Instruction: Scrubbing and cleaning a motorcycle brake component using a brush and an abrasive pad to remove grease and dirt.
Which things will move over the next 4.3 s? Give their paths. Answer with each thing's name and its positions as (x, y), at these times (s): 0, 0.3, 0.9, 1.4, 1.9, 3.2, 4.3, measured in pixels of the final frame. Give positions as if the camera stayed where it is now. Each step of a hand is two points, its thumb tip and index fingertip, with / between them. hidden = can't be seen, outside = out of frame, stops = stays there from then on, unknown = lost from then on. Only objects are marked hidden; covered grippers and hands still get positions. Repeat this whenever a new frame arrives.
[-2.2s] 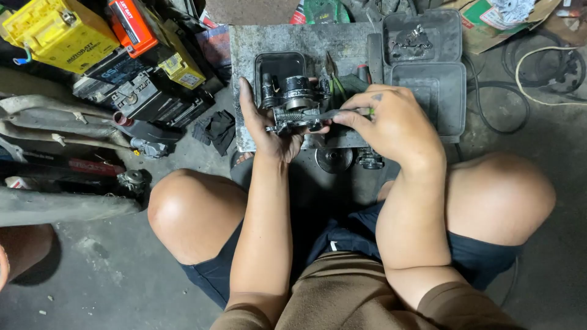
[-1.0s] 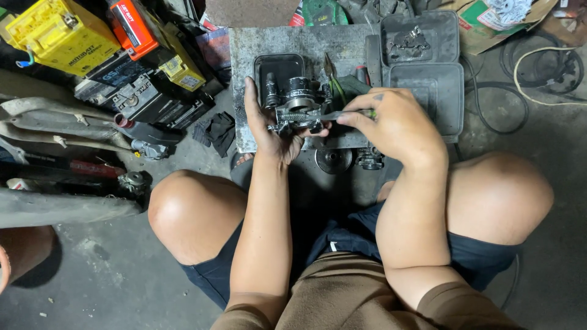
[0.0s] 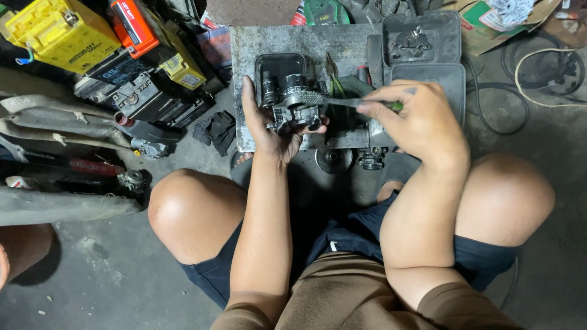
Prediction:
black brake caliper: (293, 104) (294, 103) (289, 106) (295, 107) (296, 106) (303, 113) (293, 101)
green-handled toothbrush: (346, 103) (343, 102) (348, 117) (335, 122) (340, 119) (333, 127) (341, 111)
left hand: (236, 78)/(290, 76) (240, 83)/(301, 82) (232, 89)/(298, 80) (231, 81)/(307, 77) (233, 82)/(303, 76) (246, 87)/(315, 83) (234, 72)/(285, 84)
right hand: (363, 104)/(364, 104) (355, 103)/(355, 105) (363, 121)/(364, 122) (346, 123)/(344, 131) (354, 120)/(356, 120) (343, 129)/(343, 135) (354, 112)/(355, 110)

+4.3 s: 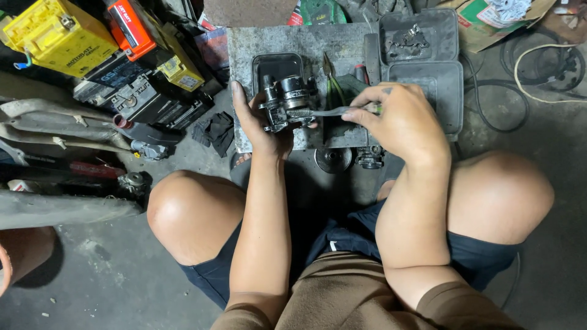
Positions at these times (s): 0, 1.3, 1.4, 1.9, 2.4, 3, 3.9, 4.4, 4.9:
black brake caliper: (290, 102) (292, 103) (291, 103) (288, 102) (278, 99) (250, 90) (254, 91) (267, 93) (285, 96)
green-handled toothbrush: (338, 111) (332, 114) (332, 114) (335, 112) (349, 98) (313, 105) (321, 86) (321, 103) (328, 107)
left hand: (230, 74)/(281, 85) (235, 72)/(284, 77) (234, 76)/(285, 79) (235, 77)/(278, 75) (226, 76)/(273, 77) (216, 89)/(246, 77) (206, 86)/(246, 60) (217, 85)/(258, 66) (240, 93)/(281, 66)
right hand: (351, 112)/(352, 110) (337, 113)/(342, 112) (339, 112)/(344, 109) (347, 112)/(351, 108) (357, 88)/(366, 105) (319, 111)/(324, 99) (331, 89)/(330, 96) (333, 98)/(335, 106) (349, 105)/(346, 112)

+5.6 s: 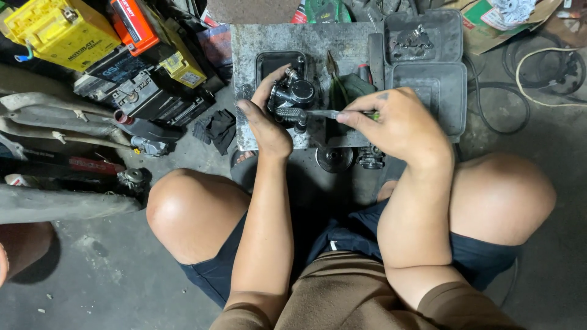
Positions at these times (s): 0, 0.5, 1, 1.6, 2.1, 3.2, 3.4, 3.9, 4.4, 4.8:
black brake caliper: (293, 95) (298, 95) (308, 111) (308, 113) (310, 115) (313, 111) (311, 111) (306, 107) (300, 108) (298, 106)
green-handled toothbrush: (330, 114) (324, 114) (335, 113) (348, 116) (348, 109) (349, 107) (352, 105) (348, 104) stops
left hand: (239, 102)/(292, 69) (248, 105)/(295, 67) (262, 101)/(311, 80) (265, 102)/(313, 88) (271, 103)/(315, 88) (277, 107)/(311, 74) (273, 107)/(303, 79) (251, 106)/(282, 85) (237, 100)/(273, 82) (232, 99)/(268, 83)
right hand: (351, 116)/(345, 120) (342, 116)/(335, 120) (350, 118)/(354, 115) (369, 125)/(372, 124) (368, 114)/(368, 117) (365, 112)/(368, 114) (373, 113)/(376, 114) (369, 110)/(372, 113) (369, 106)/(372, 107) (368, 105)/(370, 112)

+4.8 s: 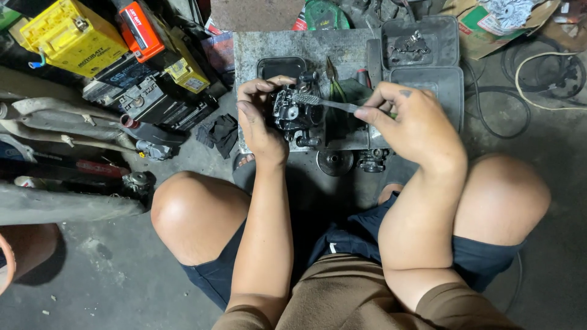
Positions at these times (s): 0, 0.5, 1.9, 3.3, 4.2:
black brake caliper: (299, 111) (301, 109) (301, 114) (313, 98) (312, 101)
green-handled toothbrush: (348, 107) (337, 110) (336, 97) (367, 86) (345, 100)
left hand: (236, 104)/(271, 89) (242, 105)/(272, 92) (259, 102)/(268, 106) (347, 128)/(302, 73) (337, 116)/(300, 68)
right hand: (366, 110)/(368, 116) (356, 116)/(357, 127) (352, 106)/(353, 114) (344, 86)/(342, 80) (362, 104)/(356, 105)

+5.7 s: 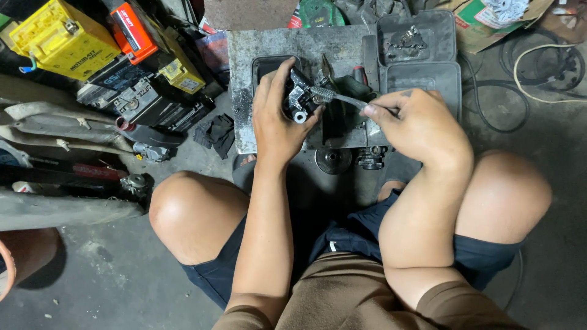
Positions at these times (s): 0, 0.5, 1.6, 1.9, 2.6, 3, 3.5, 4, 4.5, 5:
black brake caliper: (302, 95) (296, 94) (284, 108) (286, 112) (278, 112) (282, 111) (288, 113) (291, 116) (290, 118) (284, 118)
green-handled toothbrush: (359, 104) (360, 91) (335, 108) (334, 97) (326, 117) (319, 107) (320, 97) (324, 91) (331, 91) (343, 107)
left hand: (318, 112)/(293, 61) (311, 106)/(282, 58) (252, 88)/(290, 63) (251, 89)/(299, 72) (242, 86)/(296, 69) (245, 87)/(297, 71) (260, 89)/(291, 81) (263, 87)/(294, 88) (262, 87)/(301, 84) (256, 86)/(299, 84)
right hand: (373, 112)/(373, 109) (374, 99)/(374, 94) (352, 116)/(346, 109) (346, 102)/(340, 103) (347, 122)/(336, 129) (330, 111)/(323, 114) (332, 100)/(331, 97) (339, 95)/(330, 106) (345, 97)/(336, 112) (360, 110)/(349, 120)

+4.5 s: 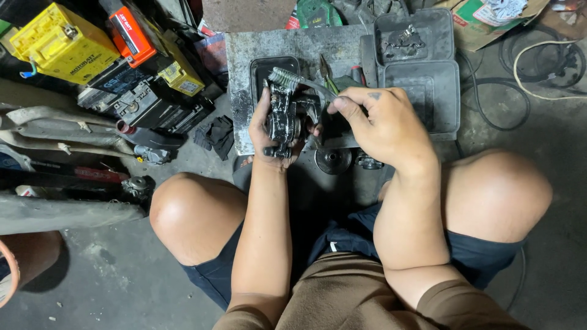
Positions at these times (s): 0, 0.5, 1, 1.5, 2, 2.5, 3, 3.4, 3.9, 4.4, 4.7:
black brake caliper: (287, 118) (282, 118) (292, 118) (292, 117) (279, 114) (276, 108) (285, 103) (283, 103) (285, 105) (278, 105) (272, 105)
green-handled toothbrush: (327, 92) (339, 107) (332, 104) (329, 100) (341, 101) (334, 102) (335, 104) (333, 103) (336, 101) (312, 98) (313, 103)
left hand: (259, 88)/(297, 84) (253, 87)/(295, 85) (262, 98)/(293, 79) (282, 111)/(286, 81) (253, 111)/(272, 68) (241, 94)/(272, 61) (251, 85)/(277, 61) (251, 85)/(276, 61) (255, 85)/(280, 64) (248, 88)/(282, 66) (239, 86)/(270, 62)
right hand: (341, 97)/(332, 112) (356, 109)/(345, 120) (349, 112)/(337, 122) (346, 110)/(336, 110) (358, 107)/(347, 108) (351, 108)/(342, 105) (346, 110)/(343, 102) (343, 109)/(345, 100) (347, 107)/(350, 98) (323, 110)/(321, 109) (324, 114)/(322, 103)

